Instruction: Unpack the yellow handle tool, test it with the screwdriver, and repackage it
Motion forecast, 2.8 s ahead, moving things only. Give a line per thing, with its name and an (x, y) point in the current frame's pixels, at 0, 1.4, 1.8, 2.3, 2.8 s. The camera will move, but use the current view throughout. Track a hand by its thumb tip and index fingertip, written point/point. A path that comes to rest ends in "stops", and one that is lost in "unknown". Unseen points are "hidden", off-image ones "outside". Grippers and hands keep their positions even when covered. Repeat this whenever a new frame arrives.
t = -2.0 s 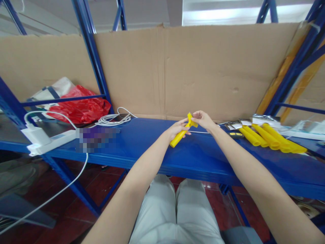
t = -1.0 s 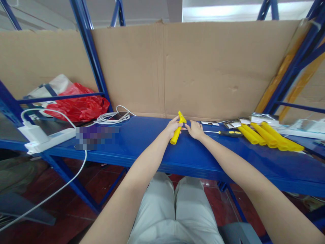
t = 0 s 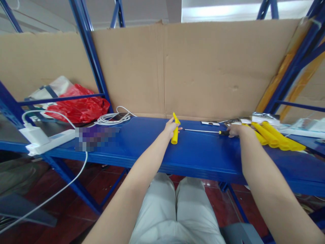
long black and yellow screwdriver: (220, 133) (227, 115) (225, 114) stops
left hand: (180, 125)/(174, 115) (178, 125)/(172, 117) (182, 127)/(179, 119) stops
right hand: (227, 138)/(227, 135) (247, 107)/(248, 110) (245, 106)/(245, 110) stops

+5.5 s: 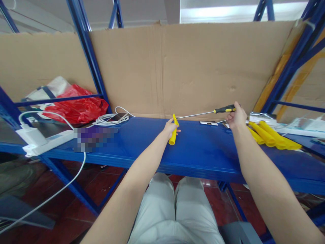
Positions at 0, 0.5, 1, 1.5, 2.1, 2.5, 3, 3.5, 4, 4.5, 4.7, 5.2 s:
right hand: (234, 102)/(236, 108) (232, 101)/(230, 108) (233, 100)/(230, 108) (230, 102)/(229, 110) (232, 102)/(230, 110) (231, 104)/(232, 112) (229, 102)/(229, 110) (230, 104)/(231, 112) stops

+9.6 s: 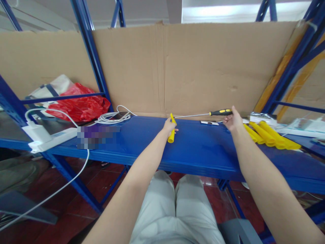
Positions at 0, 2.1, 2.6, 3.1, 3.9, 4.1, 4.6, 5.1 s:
long black and yellow screwdriver: hidden (218, 121) (217, 126) (216, 130) stops
black and white cardboard sleeve: (210, 123) (210, 123) (210, 123) (210, 123) (210, 123) (210, 123) (206, 123) (192, 116)

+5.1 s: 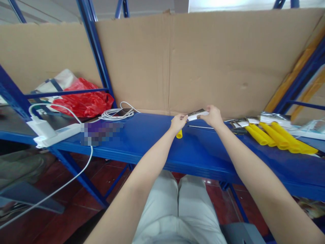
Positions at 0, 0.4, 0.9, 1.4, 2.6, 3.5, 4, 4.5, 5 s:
yellow T-shaped scraper tool: (179, 132) (179, 132) (179, 132) (179, 132) (178, 130) (168, 123) (172, 121) (177, 120) (195, 128)
black and white cardboard sleeve: (198, 115) (198, 112) (192, 106) (191, 106) (196, 113) (192, 115) (186, 119) (182, 117) (189, 111)
right hand: (198, 116)/(204, 108) (201, 112)/(205, 105) (197, 112)/(203, 106) (199, 108)/(202, 106) (201, 116)/(203, 116) (199, 117)/(201, 116) (194, 120)/(193, 118) (189, 122)/(189, 120) (195, 115)/(195, 116)

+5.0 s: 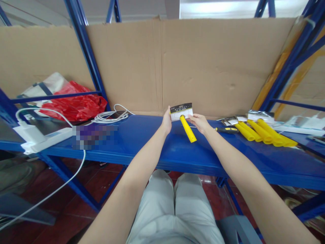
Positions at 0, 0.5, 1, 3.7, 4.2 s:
yellow T-shaped scraper tool: (187, 127) (188, 130) (190, 131) (247, 131) (243, 132)
black and white cardboard sleeve: (181, 111) (181, 112) (179, 115) (244, 114) (242, 117)
left hand: (171, 104)/(178, 107) (182, 113)/(178, 108) (176, 116)/(172, 108) (175, 122)/(173, 117) (176, 123)/(178, 120)
right hand: (187, 116)/(187, 116) (186, 115)/(187, 116) (186, 117)/(187, 115) (241, 119)/(241, 118) (240, 120)/(243, 120)

